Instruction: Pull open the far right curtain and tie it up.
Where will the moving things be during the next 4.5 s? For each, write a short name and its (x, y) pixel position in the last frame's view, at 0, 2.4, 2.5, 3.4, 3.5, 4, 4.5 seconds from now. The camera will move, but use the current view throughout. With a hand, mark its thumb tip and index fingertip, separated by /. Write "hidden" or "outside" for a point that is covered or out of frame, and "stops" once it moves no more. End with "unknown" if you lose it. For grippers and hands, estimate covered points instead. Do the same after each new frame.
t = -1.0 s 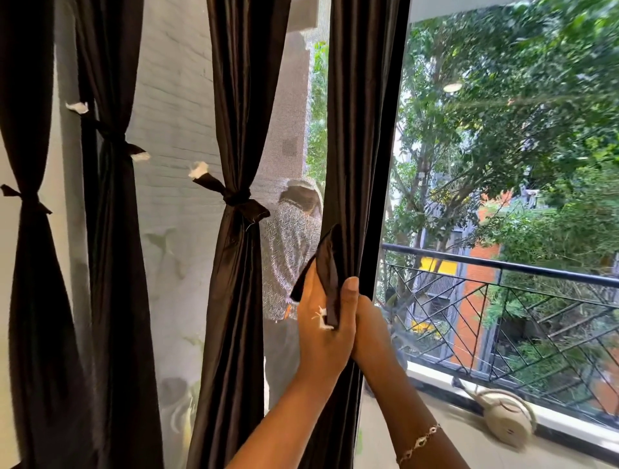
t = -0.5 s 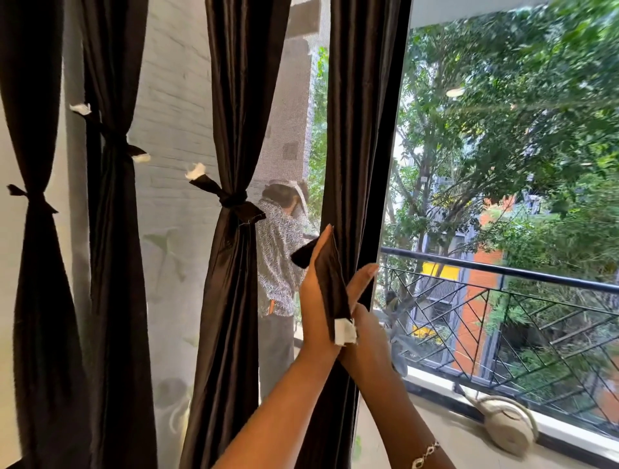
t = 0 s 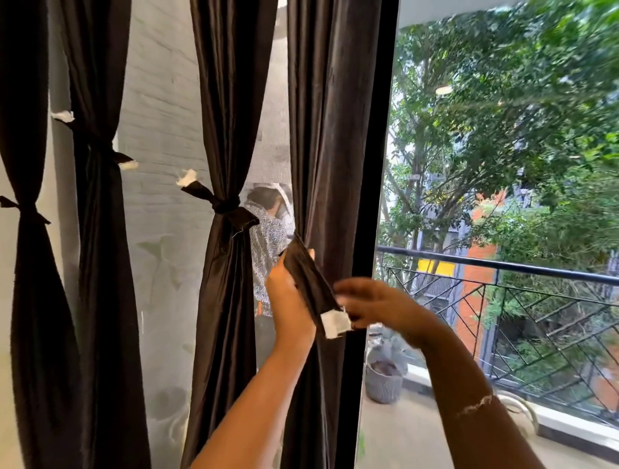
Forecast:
dark brown curtain: (324, 222) (294, 206) (295, 208) (297, 186) (298, 185) (303, 193) (303, 196)
brown fabric tieback: (309, 280) (295, 256) (298, 253) (305, 263) (306, 265) (311, 270) (307, 241)
right hand: (337, 307)/(328, 299) (340, 233)/(309, 235) (331, 232)/(306, 240) (318, 290)/(298, 260) (316, 285)/(295, 249) (317, 282)/(314, 283) (321, 212)/(316, 217)

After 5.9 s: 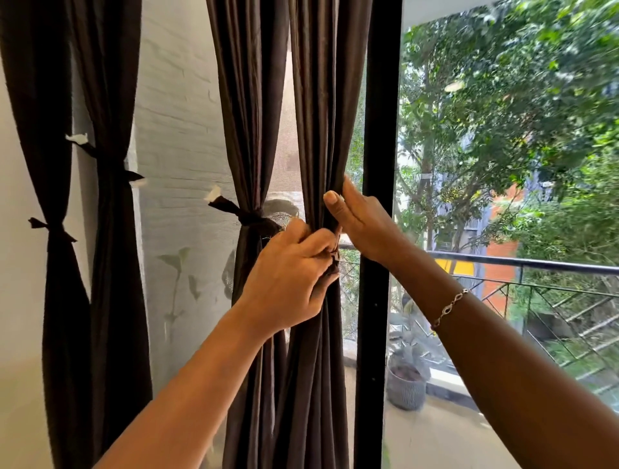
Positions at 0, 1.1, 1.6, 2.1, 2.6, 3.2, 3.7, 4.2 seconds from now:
dark brown curtain: (319, 208) (322, 222) (332, 226) (349, 234) (346, 233) (329, 199) (333, 135) (357, 90)
brown fabric tieback: (332, 256) (343, 273) (342, 266) (353, 261) outside stops
left hand: (336, 272)/(323, 266) (337, 257)/(341, 272) (330, 258)/(334, 248) (314, 259)/(319, 256) (341, 344)/(336, 328) (340, 216)/(298, 169) (345, 35)/outside outside
right hand: (320, 190)/(319, 171) (335, 289)/(350, 289) (355, 274)/(356, 280) (389, 267)/(384, 275) (330, 331)/(344, 321) (329, 208)/(353, 167) outside outside

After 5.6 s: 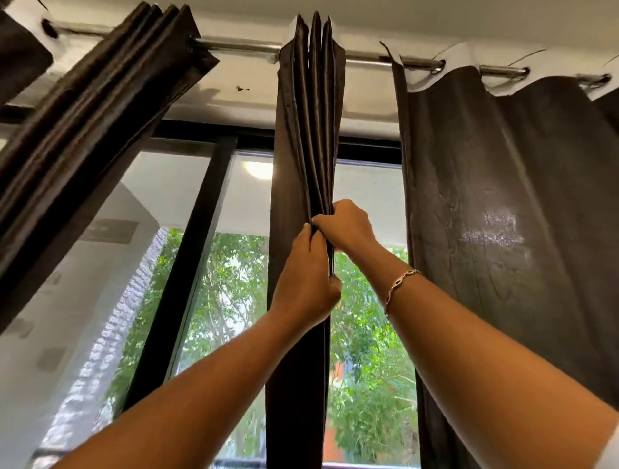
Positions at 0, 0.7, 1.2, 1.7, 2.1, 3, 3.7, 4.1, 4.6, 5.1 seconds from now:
dark brown curtain: (298, 358) outside stops
dark brown curtain: (522, 261) (522, 261) (522, 261) (522, 261) (522, 261) outside outside outside outside outside
left hand: (330, 272)/(326, 226) outside unknown
right hand: (315, 217)/(322, 222) outside unknown

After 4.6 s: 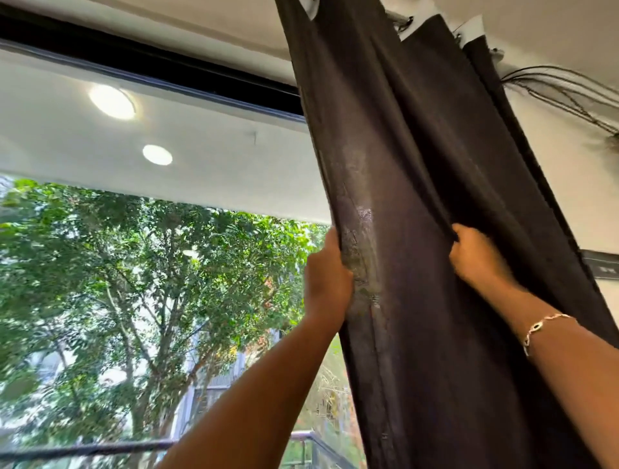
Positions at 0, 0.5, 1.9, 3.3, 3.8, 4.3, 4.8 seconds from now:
dark brown curtain: (455, 290) (390, 311) (391, 297) (363, 300) (368, 299) (353, 304) (203, 295)
left hand: (338, 260)/(344, 229) (234, 275)/(248, 230) (267, 249)/(255, 189) (250, 224)/(220, 204) (287, 222)/(251, 209) (245, 235)/(231, 207) (109, 195)/(89, 173)
right hand: (457, 245)/(450, 227) (311, 258)/(309, 249) (368, 237)/(411, 209) (285, 188)/(291, 176) (394, 219)/(449, 210) (334, 203)/(336, 200) (97, 153)/(90, 162)

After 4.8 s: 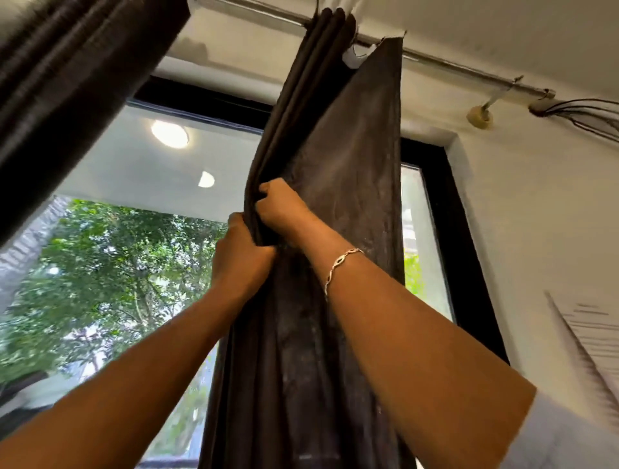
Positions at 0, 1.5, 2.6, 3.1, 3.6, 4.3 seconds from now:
dark brown curtain: (309, 319) (254, 303) outside outside outside outside
left hand: (276, 242)/(256, 222) (228, 263)/(240, 234) outside/(153, 457) outside outside outside
right hand: (261, 206)/(255, 213) (275, 203)/(271, 194) outside/(265, 428) outside outside outside

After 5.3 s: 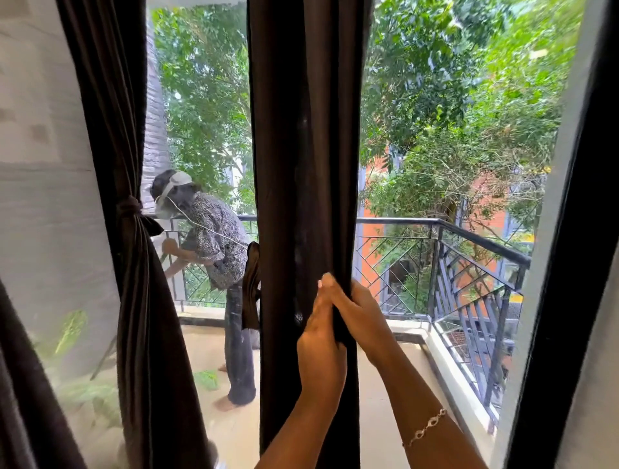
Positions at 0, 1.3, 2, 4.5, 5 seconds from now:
dark brown curtain: (306, 232) (292, 266) (291, 262) (274, 233) (270, 224)
brown fabric tieback: (251, 285) (251, 285) (251, 285) (227, 304) (188, 285)
left hand: (330, 323)/(323, 278) (313, 326)/(314, 306) (273, 323)/(245, 312) (259, 260)/(253, 253) (241, 263)/(245, 258)
right hand: (319, 277)/(314, 282) (325, 284)/(320, 290) (319, 289)/(323, 299) (297, 262)/(301, 241) (280, 239)/(272, 230)

